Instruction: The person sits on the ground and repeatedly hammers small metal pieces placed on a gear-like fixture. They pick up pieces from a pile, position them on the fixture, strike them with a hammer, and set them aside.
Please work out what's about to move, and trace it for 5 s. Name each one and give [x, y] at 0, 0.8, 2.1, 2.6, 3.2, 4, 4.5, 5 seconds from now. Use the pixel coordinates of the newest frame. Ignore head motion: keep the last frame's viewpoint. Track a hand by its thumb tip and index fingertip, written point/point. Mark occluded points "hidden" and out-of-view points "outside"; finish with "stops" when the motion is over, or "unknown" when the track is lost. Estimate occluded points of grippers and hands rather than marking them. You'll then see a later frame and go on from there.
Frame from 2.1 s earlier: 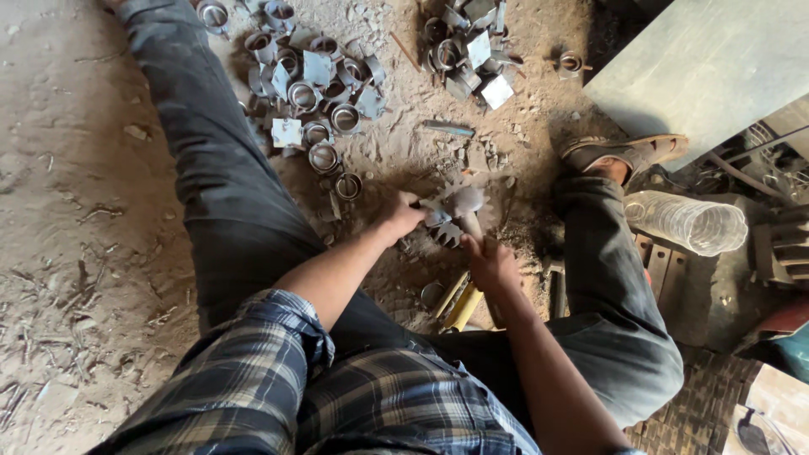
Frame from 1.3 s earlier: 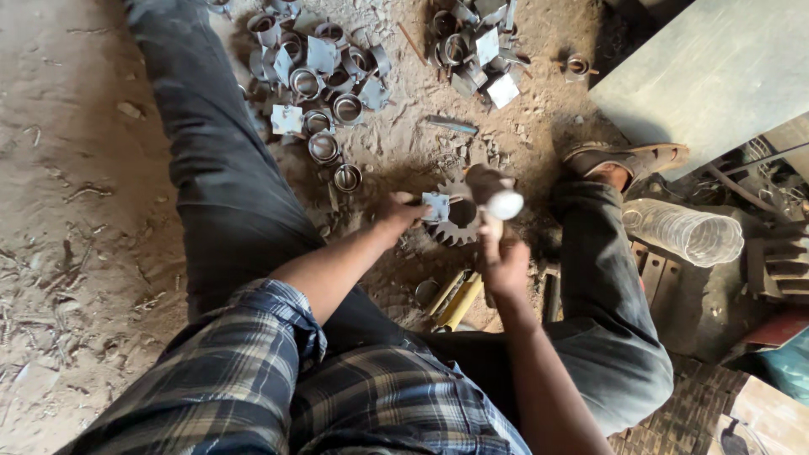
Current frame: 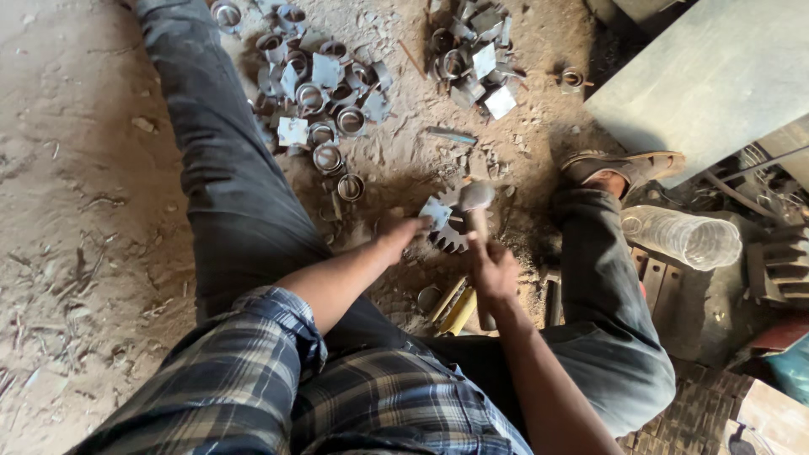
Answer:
wooden-handled hammer: [477, 215] [489, 220] [469, 217] [465, 222] [465, 215] [462, 217] [496, 212] [504, 214]
left hand: [428, 221]/[422, 222] [428, 220]/[426, 223] [429, 221]/[423, 222] [429, 215]/[424, 214] [426, 215]/[418, 206] [430, 217]/[424, 218] [429, 218]/[423, 223] [429, 219]/[421, 224]
right hand: [473, 237]/[469, 251] [476, 238]/[482, 238] [464, 242]/[466, 261] [467, 245]/[475, 244] [462, 241]/[473, 254] [460, 240]/[467, 251] [487, 228]/[481, 240] [494, 231]/[490, 256]

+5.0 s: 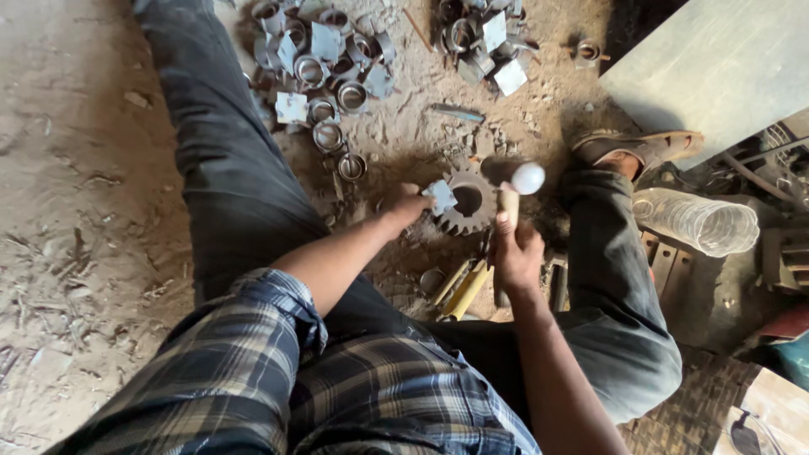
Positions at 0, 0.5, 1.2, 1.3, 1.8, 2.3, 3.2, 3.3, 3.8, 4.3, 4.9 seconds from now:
wooden-handled hammer: [512, 196] [478, 202] [488, 203] [495, 196] [480, 200] [473, 203] [474, 202] [489, 201] [476, 204] [473, 203] [493, 194]
left hand: [433, 201]/[425, 206] [431, 200]/[424, 206] [433, 200]/[424, 203] [433, 197]/[432, 196] [432, 200]/[431, 201] [437, 203]/[431, 199] [436, 201]/[421, 188] [437, 205]/[427, 196] [434, 199]/[429, 187] [435, 205]/[423, 184] [428, 194]/[427, 193]
right hand: [501, 214]/[496, 240] [476, 222]/[476, 234] [486, 224]/[481, 247] [492, 220]/[489, 239] [480, 226]/[481, 241] [469, 229]/[478, 240] [474, 225]/[482, 237] [484, 218]/[486, 242] [472, 222]/[474, 239] [467, 226]/[473, 244] [490, 217]/[492, 239]

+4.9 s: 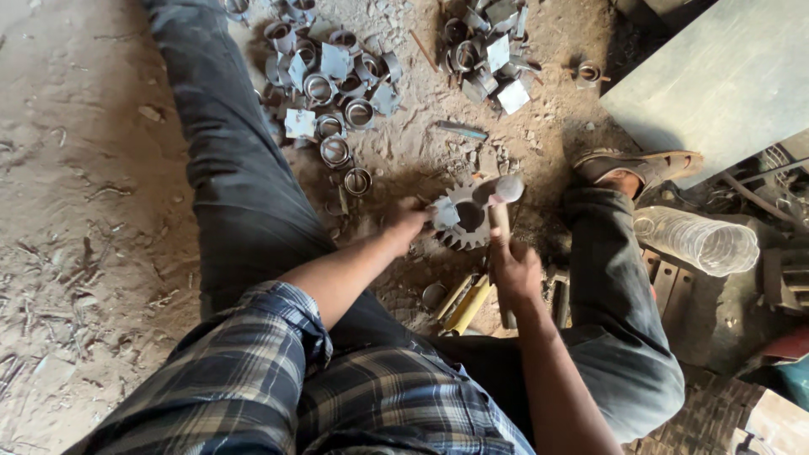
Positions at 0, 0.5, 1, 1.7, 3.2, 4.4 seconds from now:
wooden-handled hammer: [499, 210] [489, 216] [477, 216] stops
metal ring with square plate: [442, 212] [442, 218] [444, 222] [447, 215] [441, 223] [417, 191]
left hand: [435, 209]/[434, 208] [439, 212]/[439, 208] [443, 221]/[438, 223] [447, 220]/[440, 217] [440, 225]/[430, 221] [408, 194]/[407, 194]
right hand: [496, 233]/[499, 254] [488, 235]/[486, 254] [475, 238]/[483, 255] [486, 232]/[484, 249] [472, 240]/[474, 260] [473, 250]/[474, 262]

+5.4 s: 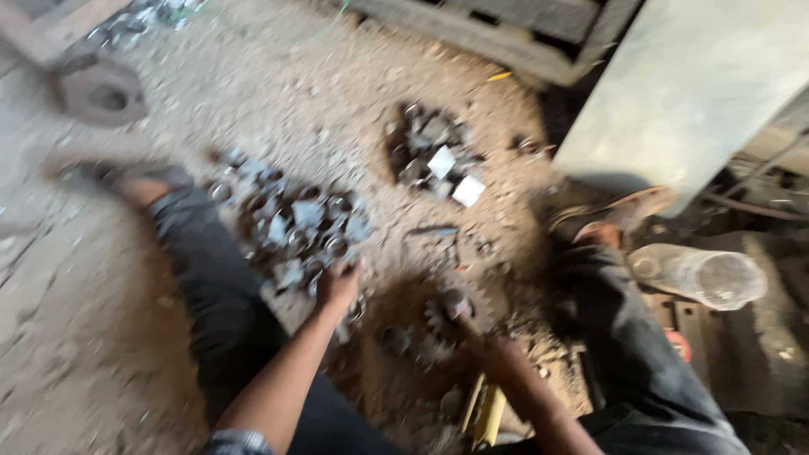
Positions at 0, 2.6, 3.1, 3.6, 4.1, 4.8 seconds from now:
wooden-handled hammer: [463, 317] hidden [470, 299] [471, 304] [465, 300] [492, 299]
metal ring with square plate: [355, 310] hidden hidden hidden [431, 318] [427, 309]
right hand: [469, 349]/[470, 347] [503, 331]/[509, 341] [481, 325]/[481, 322] [476, 341]/[481, 346] [471, 328]/[473, 340] [478, 311]/[479, 321]

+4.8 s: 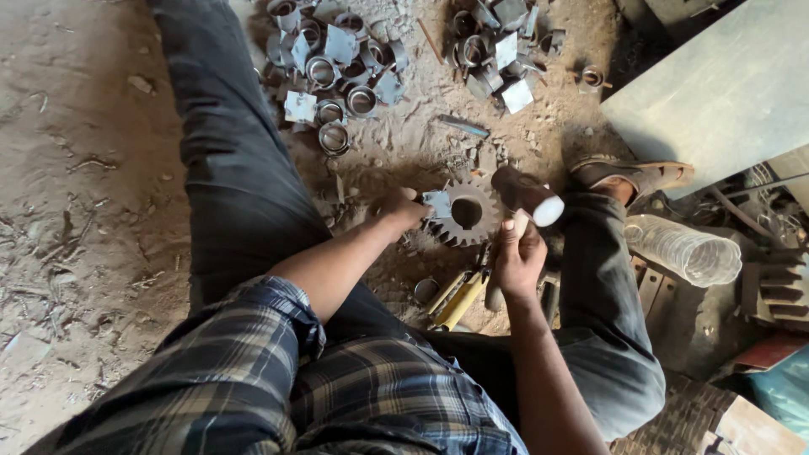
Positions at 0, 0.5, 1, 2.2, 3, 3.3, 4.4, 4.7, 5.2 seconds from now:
wooden-handled hammer: [521, 215] [492, 216] [497, 214] [471, 213] [475, 209] [505, 212] [475, 214] [501, 207] [498, 208]
right hand: [503, 222]/[497, 231] [477, 223]/[481, 232] [483, 223]/[483, 233] [464, 222]/[475, 232] [470, 222]/[472, 238] [491, 220]/[484, 227] [466, 227]/[474, 244] [492, 216]/[480, 220] [491, 216]/[482, 235]

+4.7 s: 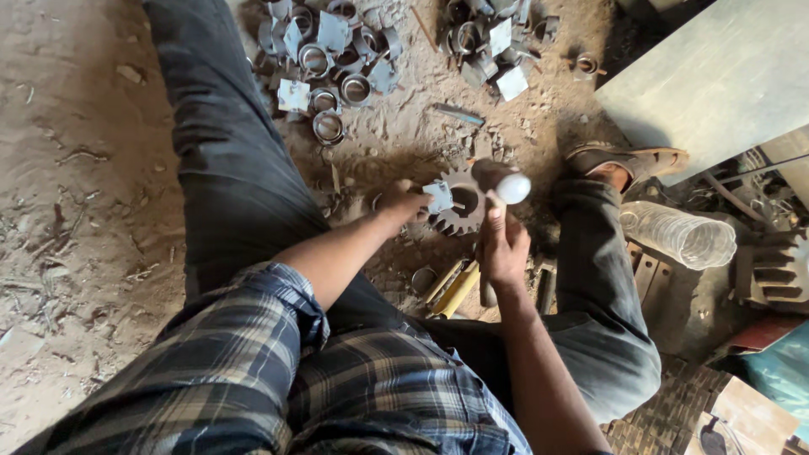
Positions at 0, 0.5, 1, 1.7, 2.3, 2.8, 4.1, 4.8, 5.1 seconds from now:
wooden-handled hammer: [499, 201] [497, 203] [478, 206] [467, 207] [478, 206] [494, 204] [503, 212] [505, 200] [470, 207]
right hand: [491, 211]/[478, 214] [490, 211]/[480, 230] [469, 217]/[470, 243] [464, 221]/[471, 240] [467, 221]/[469, 244] [483, 217]/[480, 235] [484, 214]/[478, 220] [495, 211]/[487, 221] [471, 219]/[473, 230]

